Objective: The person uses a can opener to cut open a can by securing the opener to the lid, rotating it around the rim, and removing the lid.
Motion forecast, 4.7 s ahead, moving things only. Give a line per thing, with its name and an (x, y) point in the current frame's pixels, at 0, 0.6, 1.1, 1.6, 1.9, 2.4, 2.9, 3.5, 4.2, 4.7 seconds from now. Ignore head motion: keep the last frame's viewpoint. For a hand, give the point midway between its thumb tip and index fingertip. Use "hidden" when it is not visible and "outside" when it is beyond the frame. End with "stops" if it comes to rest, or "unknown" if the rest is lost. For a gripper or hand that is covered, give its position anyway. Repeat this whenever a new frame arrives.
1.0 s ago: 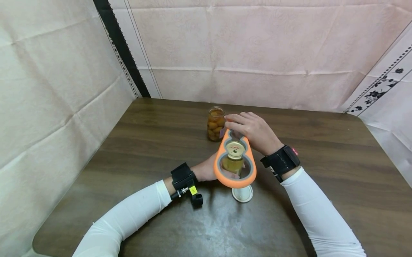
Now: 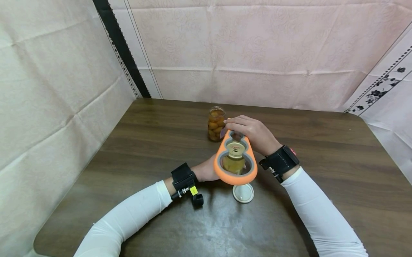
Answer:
orange and gray jar opener: (236, 153) (234, 152) (233, 152) (233, 149) (232, 152) (234, 141) (234, 137) (237, 127) (241, 123) (245, 121)
gold lid with white underside: (236, 149) (235, 147) (236, 148) (236, 146) (235, 148) (237, 141) (239, 137) (241, 131) (245, 130) (250, 126)
right hand: (227, 132) (227, 134) (230, 132) (234, 133) (234, 133) (235, 137) (242, 138) (241, 133) (244, 134) (252, 136)

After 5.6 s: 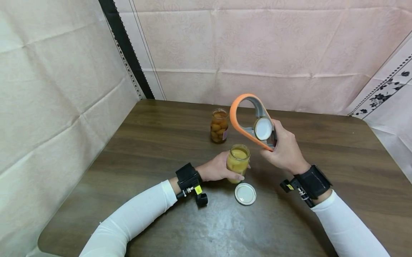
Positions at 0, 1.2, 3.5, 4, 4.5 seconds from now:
orange and gray jar opener: (256, 124) (257, 138) (251, 160) (252, 162) (251, 164)
gold lid with white underside: (263, 128) (264, 139) (258, 158) stops
right hand: (263, 135) (273, 140) (271, 154) stops

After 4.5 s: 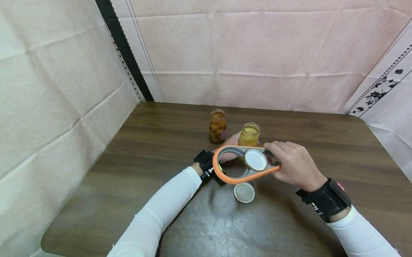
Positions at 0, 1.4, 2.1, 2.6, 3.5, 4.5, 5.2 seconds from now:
orange and gray jar opener: (248, 163) (256, 168) (255, 169) (254, 170) (254, 171) (261, 170) (262, 168)
gold lid with white underside: (256, 160) (263, 165) (262, 166) (261, 167) (260, 168) (267, 168) (268, 166)
right hand: (267, 155) (273, 161) (271, 163) (270, 164) (269, 165) (277, 166) (277, 166)

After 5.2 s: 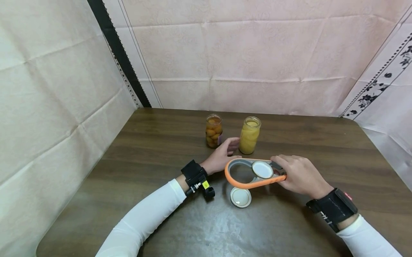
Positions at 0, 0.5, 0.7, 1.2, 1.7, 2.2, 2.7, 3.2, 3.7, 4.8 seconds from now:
gold lid with white underside: (263, 169) (263, 169) (262, 169) (261, 169) (260, 169) (259, 170) (255, 169) (254, 167) (256, 172) (257, 173)
left hand: (239, 147) (236, 154) (235, 155) (227, 159) (220, 159) stops
right hand: (272, 169) (273, 169) (273, 169) (278, 174) (273, 176) (273, 180) (269, 183) (270, 177) (274, 181) (273, 189)

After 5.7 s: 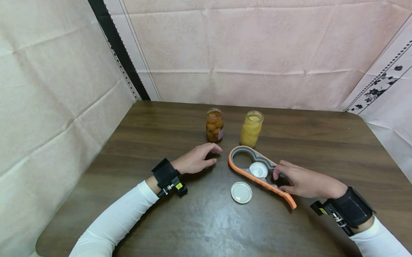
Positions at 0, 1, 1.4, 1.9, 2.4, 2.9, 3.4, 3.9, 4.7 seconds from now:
orange and gray jar opener: (259, 171) (255, 161) (257, 158) (263, 166) (269, 170) (278, 169) (280, 159) stops
gold lid with white underside: (258, 170) (258, 179) stops
right hand: (274, 185) (272, 173) (274, 167) (283, 171) (286, 162) (291, 157) (296, 163) (298, 162) (297, 166)

